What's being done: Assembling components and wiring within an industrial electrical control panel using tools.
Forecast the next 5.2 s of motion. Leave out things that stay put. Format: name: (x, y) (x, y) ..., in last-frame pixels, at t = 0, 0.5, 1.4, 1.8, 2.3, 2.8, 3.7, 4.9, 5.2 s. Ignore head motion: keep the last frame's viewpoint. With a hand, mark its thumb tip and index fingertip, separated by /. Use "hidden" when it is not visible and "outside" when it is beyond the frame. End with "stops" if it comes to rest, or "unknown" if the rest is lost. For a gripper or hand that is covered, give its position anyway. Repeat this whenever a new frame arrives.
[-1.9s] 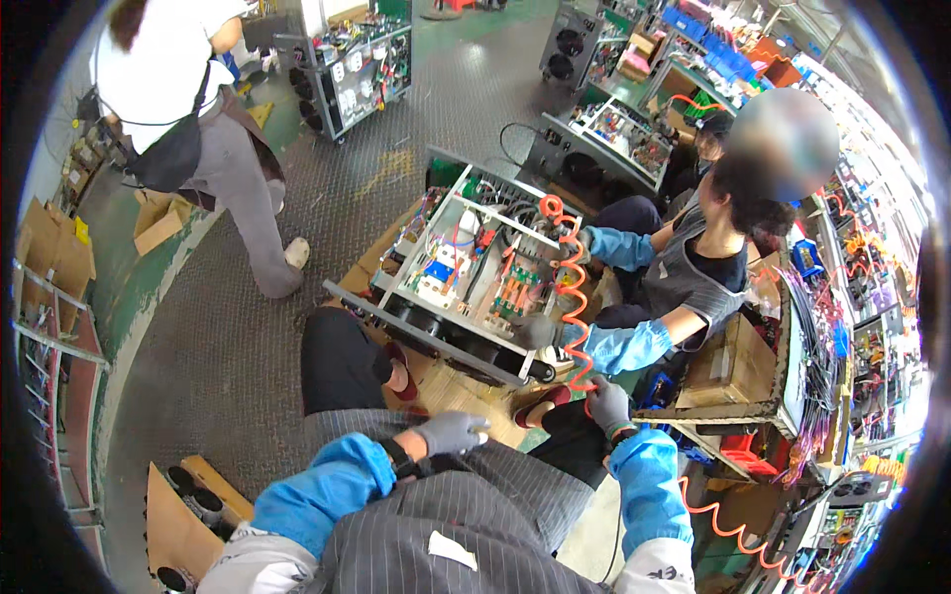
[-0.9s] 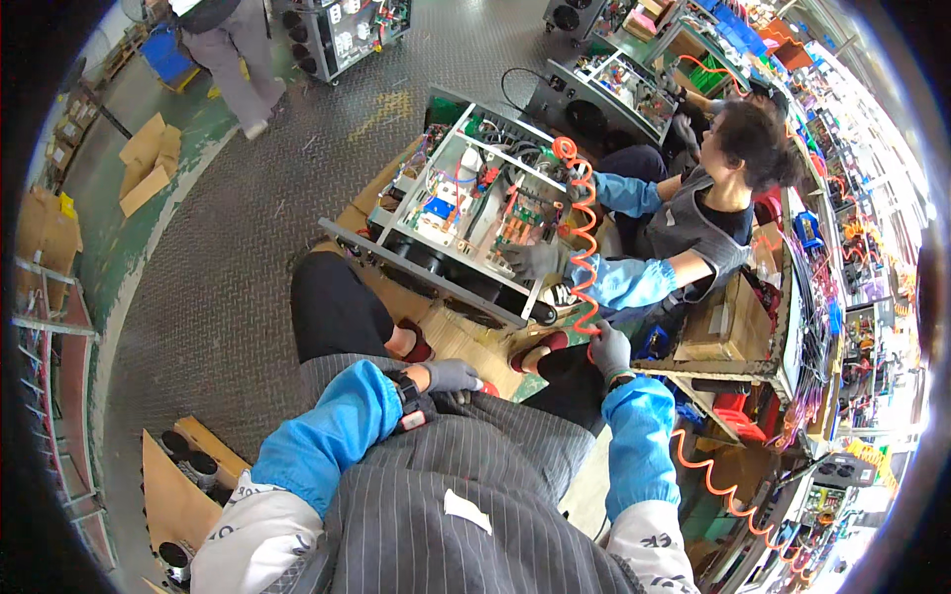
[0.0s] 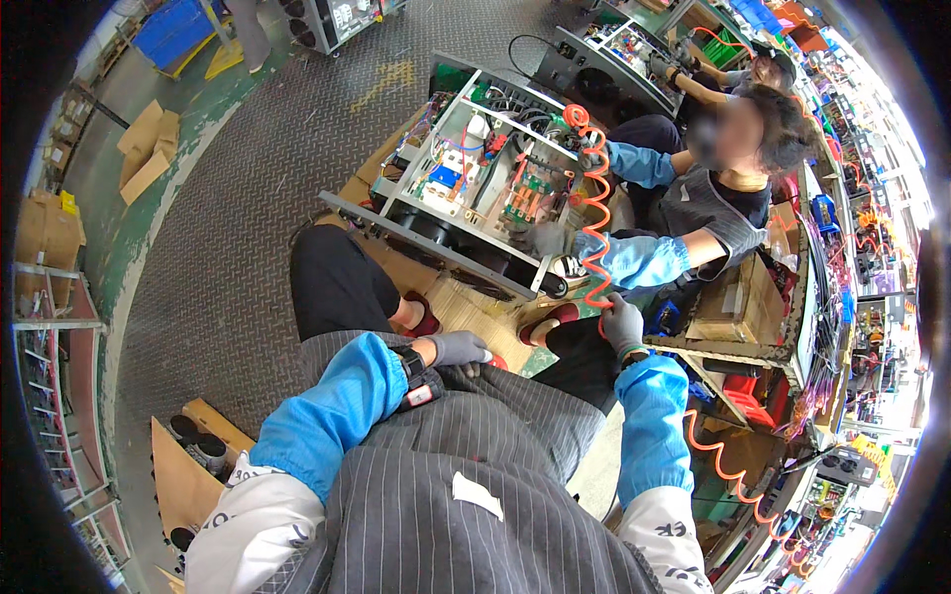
left hand: (490, 357)/(485, 365) (490, 357)/(486, 363) (492, 356)/(488, 362) (492, 356)/(489, 363) (491, 356)/(487, 363) (527, 271)/(521, 247) (492, 377)/(486, 384) (486, 366)/(481, 378) (486, 366)/(479, 376)

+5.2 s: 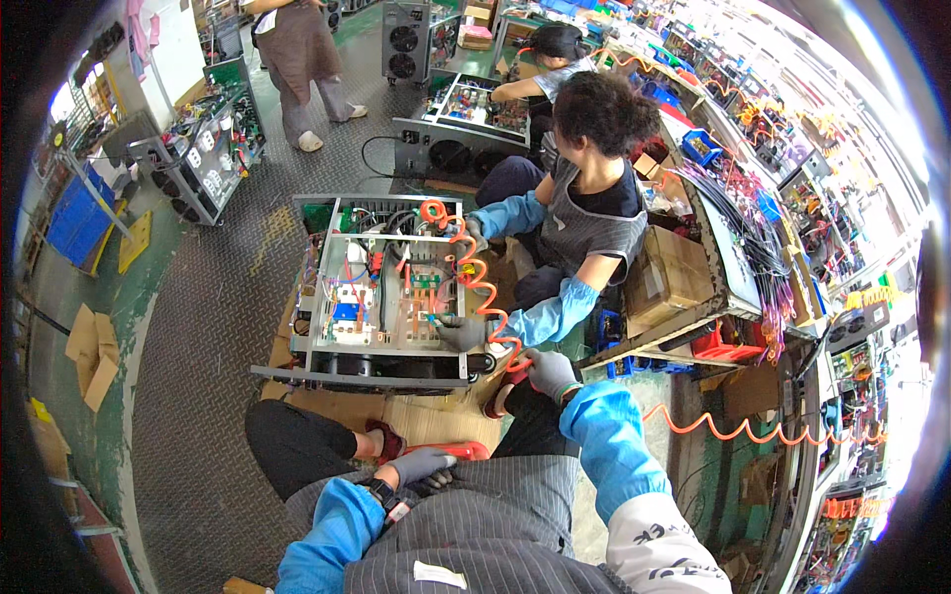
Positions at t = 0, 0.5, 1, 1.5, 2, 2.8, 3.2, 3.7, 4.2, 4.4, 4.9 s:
orange coiled air hose: (511, 365) (511, 365) (512, 366) (515, 360) (519, 356) (514, 351) (525, 350) (522, 357) stops
left hand: (453, 461)/(453, 471) (453, 459)/(453, 470) (454, 461)/(455, 473) (454, 456)/(458, 465) stops

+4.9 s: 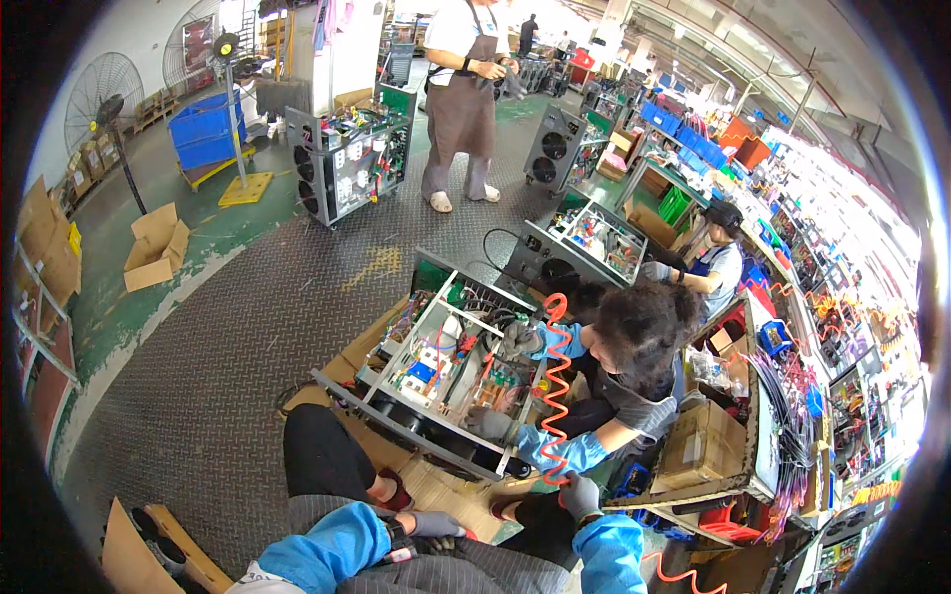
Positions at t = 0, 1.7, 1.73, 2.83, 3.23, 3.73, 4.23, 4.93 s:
orange coiled air hose: (550, 477) (551, 475) (551, 475) (550, 487) (556, 491) stops
left hand: (466, 531)/(460, 541) (463, 531)/(461, 539) (462, 531)/(461, 539) (449, 428)/(460, 420) (453, 422)/(465, 420) (457, 425)/(464, 425) (466, 426)/(473, 426) (446, 457)/(445, 450)

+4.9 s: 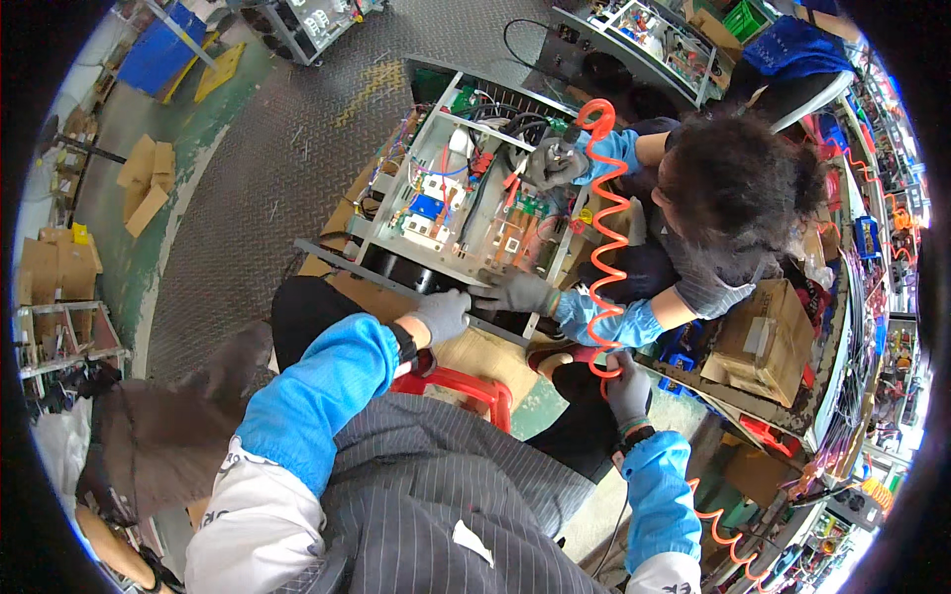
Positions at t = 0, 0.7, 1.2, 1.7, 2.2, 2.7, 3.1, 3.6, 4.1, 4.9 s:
left hand: (460, 317)/(459, 306) (486, 398)/(487, 386) (471, 267)/(469, 249) (473, 270)/(474, 260) (469, 264)/(472, 250) (459, 284)/(457, 255) (459, 386)/(452, 367) (476, 425)/(475, 416) (471, 412)/(464, 414) (471, 412)/(466, 415)

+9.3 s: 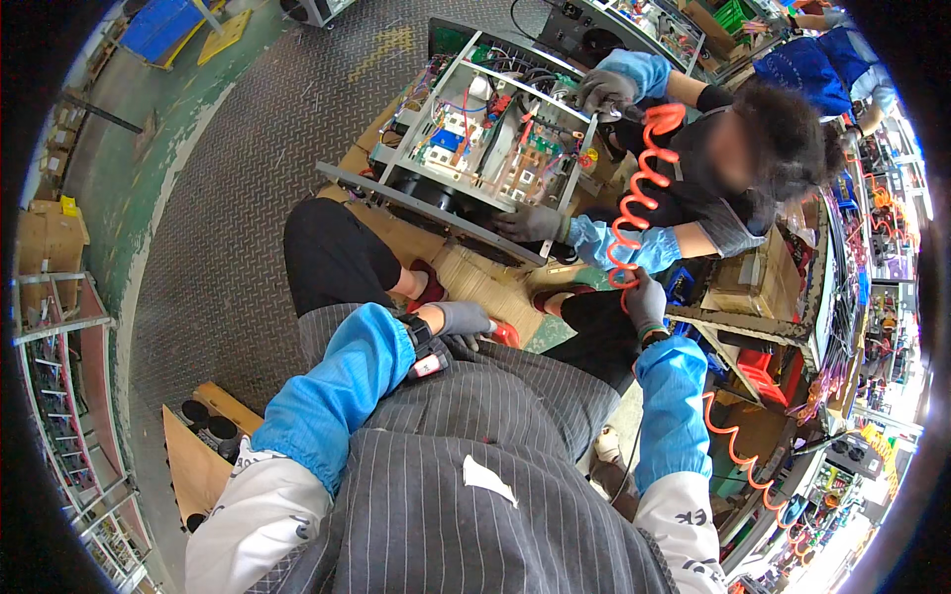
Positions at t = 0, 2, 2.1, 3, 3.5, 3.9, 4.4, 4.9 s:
orange coiled air hose: (615, 281) (621, 268) (622, 269) (608, 283) (597, 272) (682, 383) (607, 280) (683, 375)
left hand: (494, 328)/(484, 338) (501, 333)/(492, 340) (502, 333)/(494, 341) (490, 330)/(482, 340) (478, 326)/(467, 337) (479, 327)/(474, 337) (492, 330)/(485, 340) (487, 304)/(476, 311)
right hand: (627, 272)/(632, 274) (630, 272)/(635, 275) (632, 275)/(636, 276) (621, 283)/(623, 277) (612, 280)/(615, 279) (610, 278)/(613, 276) (623, 284)/(623, 280) (600, 275)/(600, 273)

